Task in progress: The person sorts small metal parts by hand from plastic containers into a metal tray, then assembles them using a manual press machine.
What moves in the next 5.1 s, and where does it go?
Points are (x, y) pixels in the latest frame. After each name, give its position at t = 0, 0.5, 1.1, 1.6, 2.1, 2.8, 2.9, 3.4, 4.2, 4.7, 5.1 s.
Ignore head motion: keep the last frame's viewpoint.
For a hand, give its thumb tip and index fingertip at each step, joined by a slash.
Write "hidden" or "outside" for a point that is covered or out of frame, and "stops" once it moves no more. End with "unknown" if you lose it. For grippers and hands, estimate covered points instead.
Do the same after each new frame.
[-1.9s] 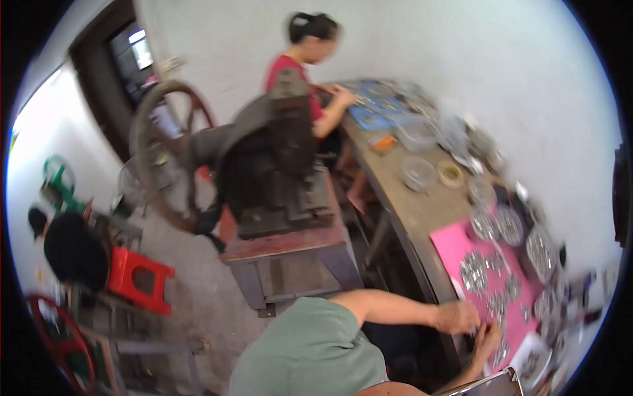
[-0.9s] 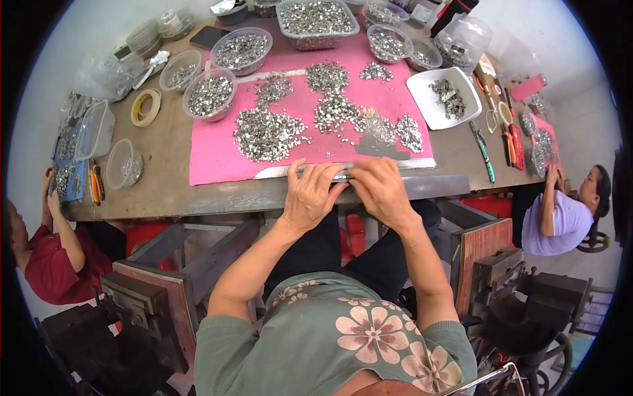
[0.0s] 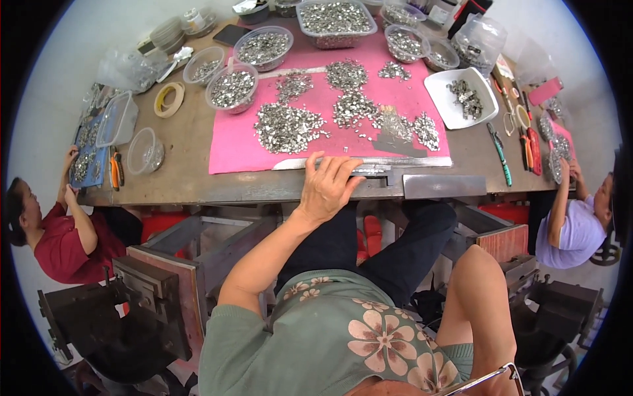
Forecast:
slotted metal jig tray: (360, 176) (359, 176) (361, 173) (342, 172) (351, 181) (506, 281) (504, 282) (506, 285) (508, 286) stops
long metal jig cover bar: (362, 170) (362, 169) (363, 168) (342, 165) (351, 173) (508, 281) (507, 281) (508, 285) (510, 284) stops
large dark press handwheel: (549, 368) (549, 368) (549, 368) (549, 368) (549, 368) (549, 368) (549, 368) (549, 368) (544, 378) (540, 382) (536, 383)
left hand: (361, 178)/(359, 160) (362, 177)/(360, 160) (355, 178)/(354, 163) (316, 180)/(308, 154) (317, 177)/(317, 160) (517, 261)/(526, 260) (518, 265)/(525, 266) (497, 296)/(516, 274) (494, 306)/(520, 279) (495, 305)/(521, 279) (523, 274)/(535, 259)

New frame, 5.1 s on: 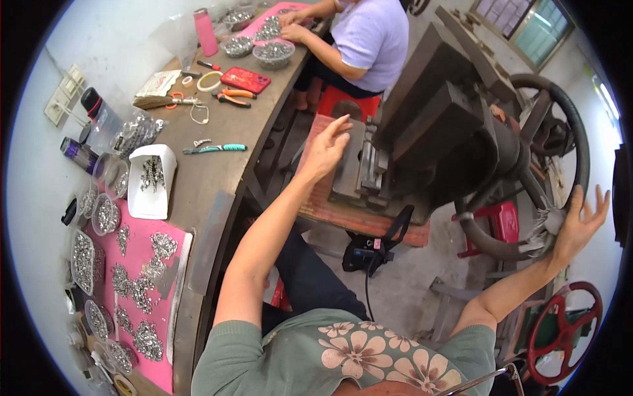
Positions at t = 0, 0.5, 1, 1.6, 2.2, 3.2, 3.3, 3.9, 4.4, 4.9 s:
slotted metal jig tray: (367, 166) (382, 180) (219, 282) (171, 317) (170, 327) (152, 340) (151, 336) (137, 342) stops
long metal jig cover bar: (367, 161) (382, 176) (214, 282) (165, 318) (157, 379) (135, 380) stops
large dark press handwheel: (522, 163) (504, 181) stops
assembled metal link strip: hidden hidden hidden hidden (185, 309) (142, 241) (136, 215) hidden hidden hidden
left hand: (360, 148)/(355, 120) (369, 187)/(370, 172) (229, 283)/(217, 276) (184, 314)/(172, 309) (185, 364)/(175, 359) (191, 320)/(166, 322) (191, 320)/(166, 321) (164, 278)/(160, 275) (156, 251)/(155, 249) (158, 250)/(157, 248)
right hand: (577, 193)/(596, 192) (578, 177)/(590, 162) (248, 255)/(224, 252) (200, 297)/(176, 286) (196, 297)/(180, 284) (156, 252)/(148, 255) (157, 222)/(148, 222) (179, 247)/(180, 245) (187, 250)/(186, 247) (188, 250)/(188, 248)

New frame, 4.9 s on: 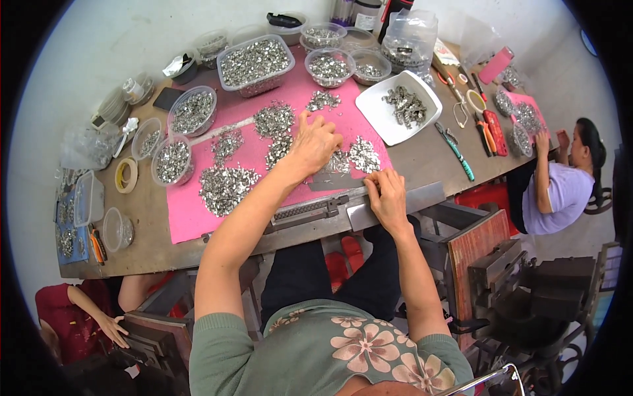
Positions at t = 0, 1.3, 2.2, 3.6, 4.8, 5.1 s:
slotted metal jig tray: (305, 213) (314, 216) (302, 214) (311, 211) (321, 211) (320, 209)
left hand: (335, 146)/(336, 144) (315, 207)/(313, 201) (328, 154)/(331, 150) (303, 194)/(300, 192) (311, 209)/(309, 205) (315, 208)/(311, 196)
right hand: (366, 180)/(371, 180) (328, 205)/(330, 201) (331, 204)/(331, 198) (331, 187)/(333, 185) (329, 204)/(326, 198) (328, 204)/(327, 195)

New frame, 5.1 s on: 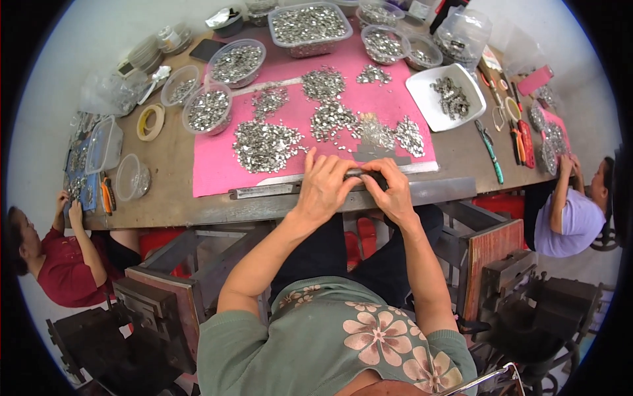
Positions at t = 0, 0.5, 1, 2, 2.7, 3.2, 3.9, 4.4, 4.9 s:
slotted metal jig tray: (356, 181) (340, 181) (327, 185) (326, 187) (327, 185) (318, 186) stops
left hand: (353, 179)/(351, 167) (325, 185)/(309, 153) (289, 163)/(286, 159) (317, 185)/(315, 180) (292, 158)/(289, 154) (294, 159)/(293, 156) (295, 158)/(292, 156) (327, 183)/(326, 179) (291, 158)/(293, 153)
right hand: (367, 177)/(367, 168) (369, 175)/(368, 170) (319, 148)/(317, 144) (331, 183)/(331, 180) (314, 152)/(316, 148) (334, 181)/(335, 178) (314, 156)/(315, 153) (344, 160)/(346, 157) (343, 162)/(343, 159)

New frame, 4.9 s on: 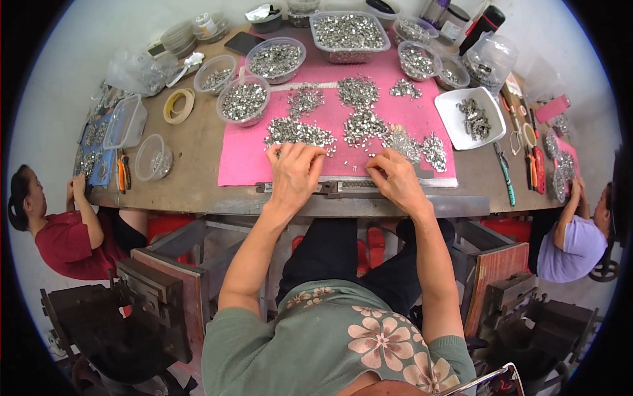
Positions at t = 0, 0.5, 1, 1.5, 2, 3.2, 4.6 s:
left hand: (321, 159)/(323, 155) (335, 156)/(329, 153) (332, 164)/(327, 164) (327, 165)/(326, 162) (328, 164)/(328, 162) (354, 186)/(352, 178) (328, 154)/(329, 149)
right hand: (370, 169)/(370, 167) (368, 175)/(370, 173) (366, 183)/(366, 179) (336, 152)/(337, 149) (340, 152)/(343, 150) (361, 169)/(358, 163) (377, 183)/(379, 180)

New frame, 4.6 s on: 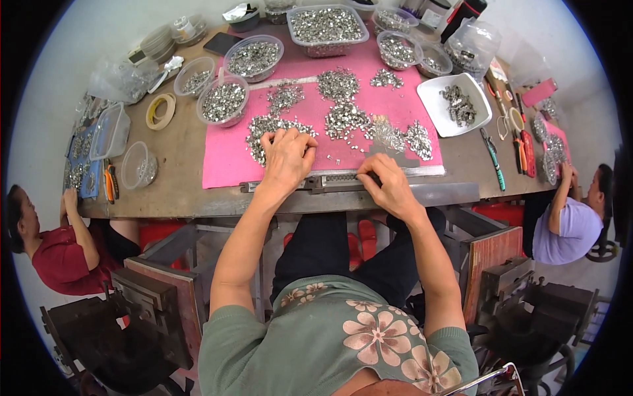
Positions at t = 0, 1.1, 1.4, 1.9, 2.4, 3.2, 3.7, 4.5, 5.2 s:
slotted metal jig tray: (341, 182) (358, 180) (352, 180) (350, 181) (350, 181) (334, 184) (348, 182) stops
left hand: (311, 149)/(312, 144) (350, 176)/(350, 168) (348, 169)/(347, 161) (346, 152)/(345, 147) (345, 153)/(345, 148) (327, 180)/(325, 176) (333, 183)/(332, 174) stops
right hand: (362, 175)/(364, 172) (371, 174)/(374, 168) (363, 175)/(369, 166) (360, 150)/(363, 146) (357, 150)/(358, 146) (340, 181)/(341, 174) (350, 145)/(354, 143) (350, 168)/(351, 165) (346, 140)/(349, 137)

